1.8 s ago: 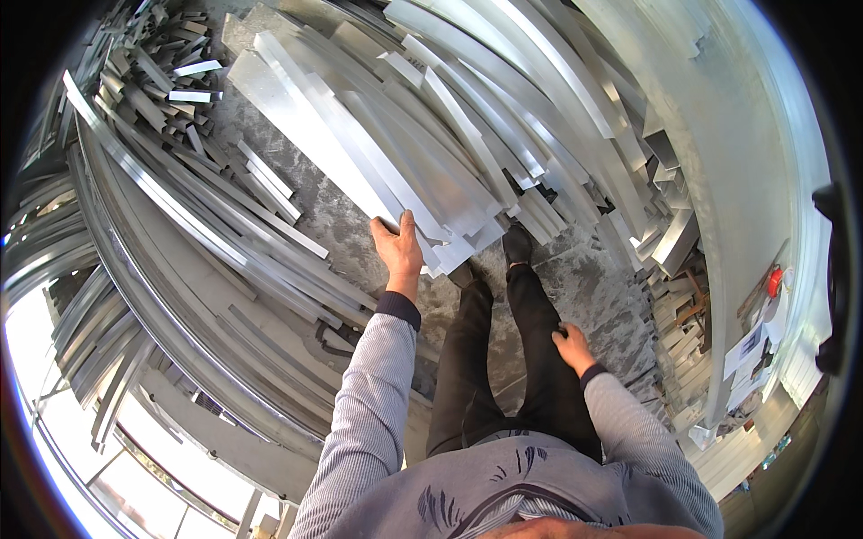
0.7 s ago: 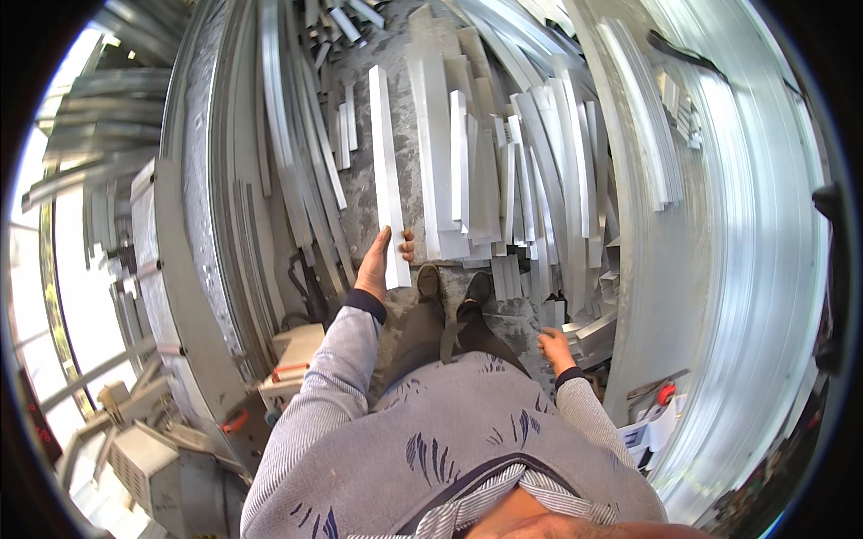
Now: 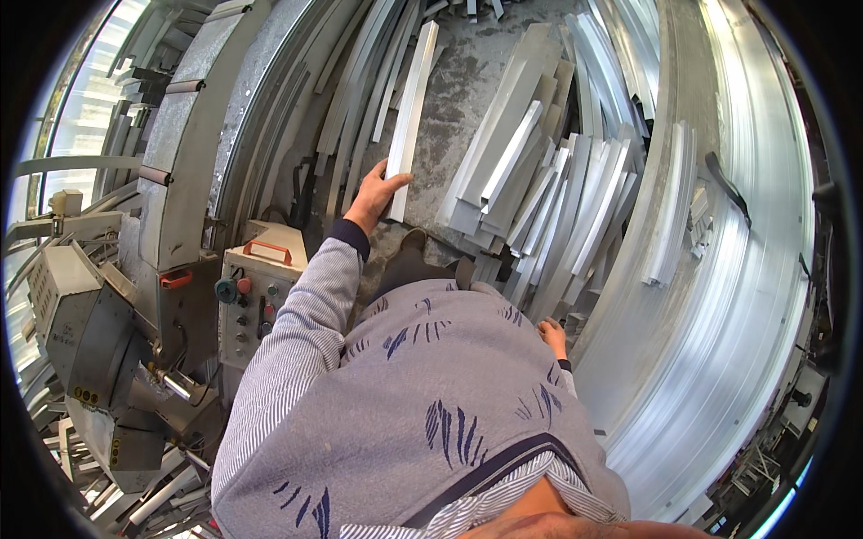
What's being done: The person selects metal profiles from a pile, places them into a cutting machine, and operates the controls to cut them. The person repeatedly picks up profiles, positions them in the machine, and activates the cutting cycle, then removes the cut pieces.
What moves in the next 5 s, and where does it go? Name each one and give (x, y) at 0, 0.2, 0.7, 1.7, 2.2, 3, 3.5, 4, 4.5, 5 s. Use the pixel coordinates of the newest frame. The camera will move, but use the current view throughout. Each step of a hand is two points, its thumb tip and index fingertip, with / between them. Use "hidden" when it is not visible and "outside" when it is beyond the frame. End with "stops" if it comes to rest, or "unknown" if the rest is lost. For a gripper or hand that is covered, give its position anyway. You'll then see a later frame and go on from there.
short rectangular aluminum profile: (411, 119) (406, 92) (399, 68) (403, 205) (243, 385) (142, 396) (146, 386) (146, 382) (147, 369) (140, 385)
left hand: (411, 175)/(398, 162) (405, 181)/(389, 156) (384, 182)/(369, 148) (324, 279)/(322, 245) (259, 379)/(239, 363) (153, 407)/(141, 401) (154, 383)/(145, 380) (154, 382)/(148, 379) (152, 383)/(144, 380) (157, 365)/(151, 362)
right hand: (542, 322)/(546, 316) (543, 315)/(547, 308) (543, 321)/(546, 317) (474, 163)/(460, 157) (314, 308)/(303, 297) (451, 329)/(456, 331) (380, 368)/(385, 366) (390, 368)/(394, 363) (393, 408)/(401, 394) (427, 360)/(432, 347)

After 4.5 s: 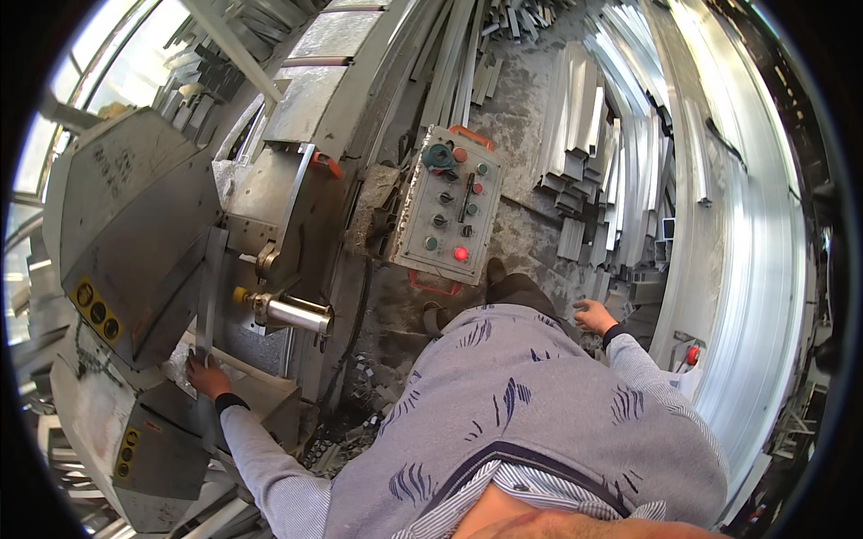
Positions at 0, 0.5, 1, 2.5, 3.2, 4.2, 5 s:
short rectangular aluminum profile: (206, 327) (234, 290) (234, 290) hidden hidden hidden hidden
long narrow aluminum profile: hidden (478, 56) (478, 56) (478, 56) (478, 56) (472, 92) (470, 69)
left hand: (207, 356)/(194, 350) (286, 254)/(273, 248) (441, 162)/(434, 152) (482, 96)/(474, 94) (476, 157)/(468, 162) (468, 148)/(464, 147) (473, 140)/(464, 141)
right hand: (576, 316)/(573, 307) (591, 266)/(586, 260) (627, 225)/(624, 222) (538, 116)/(531, 109) (540, 121)/(539, 114) stops

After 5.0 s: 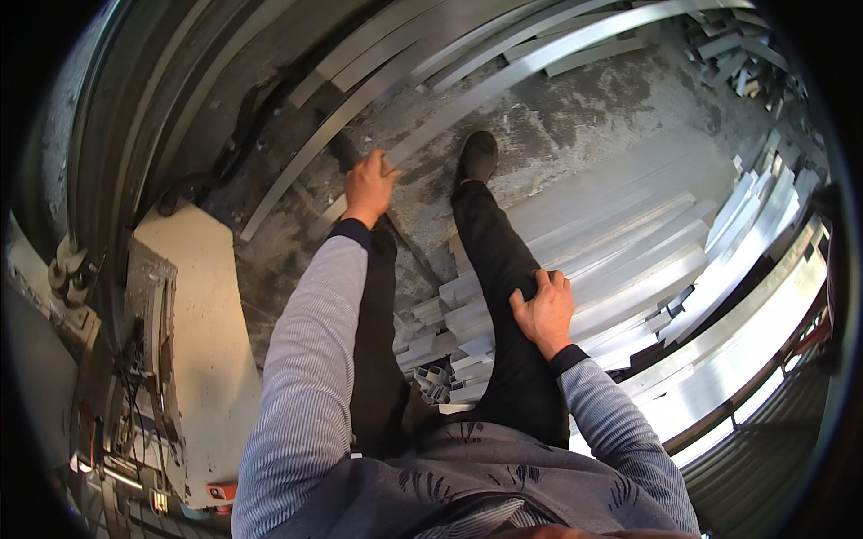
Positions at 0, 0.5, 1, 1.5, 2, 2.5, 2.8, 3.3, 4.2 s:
long narrow aluminum profile: (553, 51) hidden hidden (826, 268) (786, 207) (724, 152) (708, 88) (719, 25) (729, 39)
left hand: (396, 169)/(382, 157) (345, 115)/(319, 132) (338, 160)/(329, 150) (303, 234)/(304, 225) (299, 227)/(307, 200) (321, 197)/(321, 181) (344, 171)/(331, 153) (358, 168)/(345, 148) (328, 234)/(318, 209)
right hand: (517, 293)/(535, 275) (518, 291)/(535, 279) (508, 296)/(525, 285) (485, 310)/(501, 301) (491, 310)/(508, 300) (496, 309)/(509, 301) (499, 308)/(516, 296) (501, 293)/(515, 283) (496, 309)/(516, 279)

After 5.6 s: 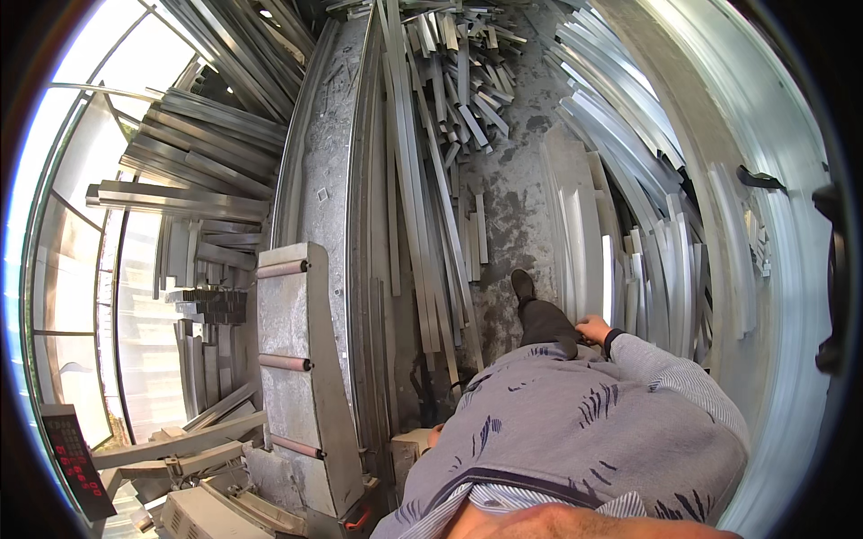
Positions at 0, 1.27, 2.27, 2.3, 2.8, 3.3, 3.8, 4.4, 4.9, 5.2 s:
left hand: (449, 421)/(444, 420) (430, 196)/(429, 199) (461, 80)/(458, 86) (463, 80)/(460, 86) (483, 42)/(482, 48) (457, 35)/(455, 41) (485, 20)/(483, 25) (485, 12)/(483, 19) (494, 25)/(493, 30) (485, 19)/(484, 25)
right hand: (576, 326)/(578, 326) (617, 196)/(619, 199) (613, 54)/(616, 59) (617, 48)/(620, 53) (609, 25)/(613, 29) (575, 15)/(577, 20) (568, 4)/(570, 9) stops

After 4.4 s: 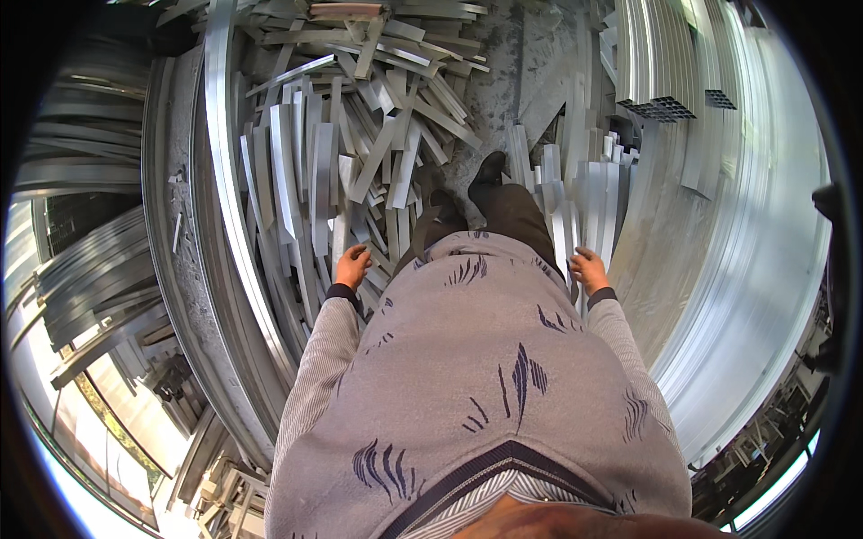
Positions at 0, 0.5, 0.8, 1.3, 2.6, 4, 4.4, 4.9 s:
metal roller support stand: (353, 27) (353, 27) (353, 27) (353, 27) (310, 9) (344, 37) (290, 113) (278, 237)
left hand: (368, 252)/(366, 247) (382, 265)/(381, 261) (369, 250)/(368, 246) (378, 263)/(377, 261) (457, 251)/(456, 256) (566, 213)/(568, 214) (526, 255)/(516, 260) (541, 270)/(540, 273)
right hand: (575, 256)/(576, 248) (582, 262)/(584, 252) (571, 256)/(572, 249) (563, 257)/(565, 248) (337, 15)/(337, 3) (314, 17)/(321, 16) (229, 71)/(238, 71) (228, 221)/(235, 216)

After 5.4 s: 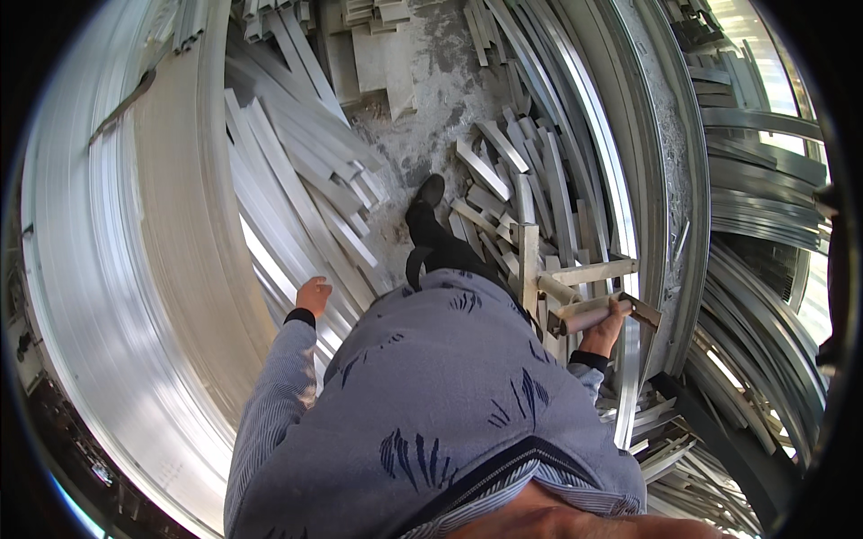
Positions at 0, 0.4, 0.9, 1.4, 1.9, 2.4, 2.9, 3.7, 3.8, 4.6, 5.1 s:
metal roller support stand: (577, 290) (588, 249) (644, 179) (680, 119) (690, 139) (672, 153) (670, 158) (698, 112) (697, 112) (697, 112) hidden
left hand: (330, 284)/(324, 276) (317, 176)/(315, 173) (343, 136)/(343, 138) (320, 122)/(317, 112) (364, 40)/(360, 47) (431, 2)/(417, 7) outside outside/(433, 2) outside outside outside
right hand: (614, 298)/(609, 294) (631, 245)/(626, 244) (691, 158)/(685, 163) (717, 102)/(711, 106) (718, 126)/(714, 135) (708, 150)/(703, 155) (704, 156)/(703, 165) (709, 107)/(721, 102) (658, 103)/(664, 108) (589, 14)/(589, 19) outside

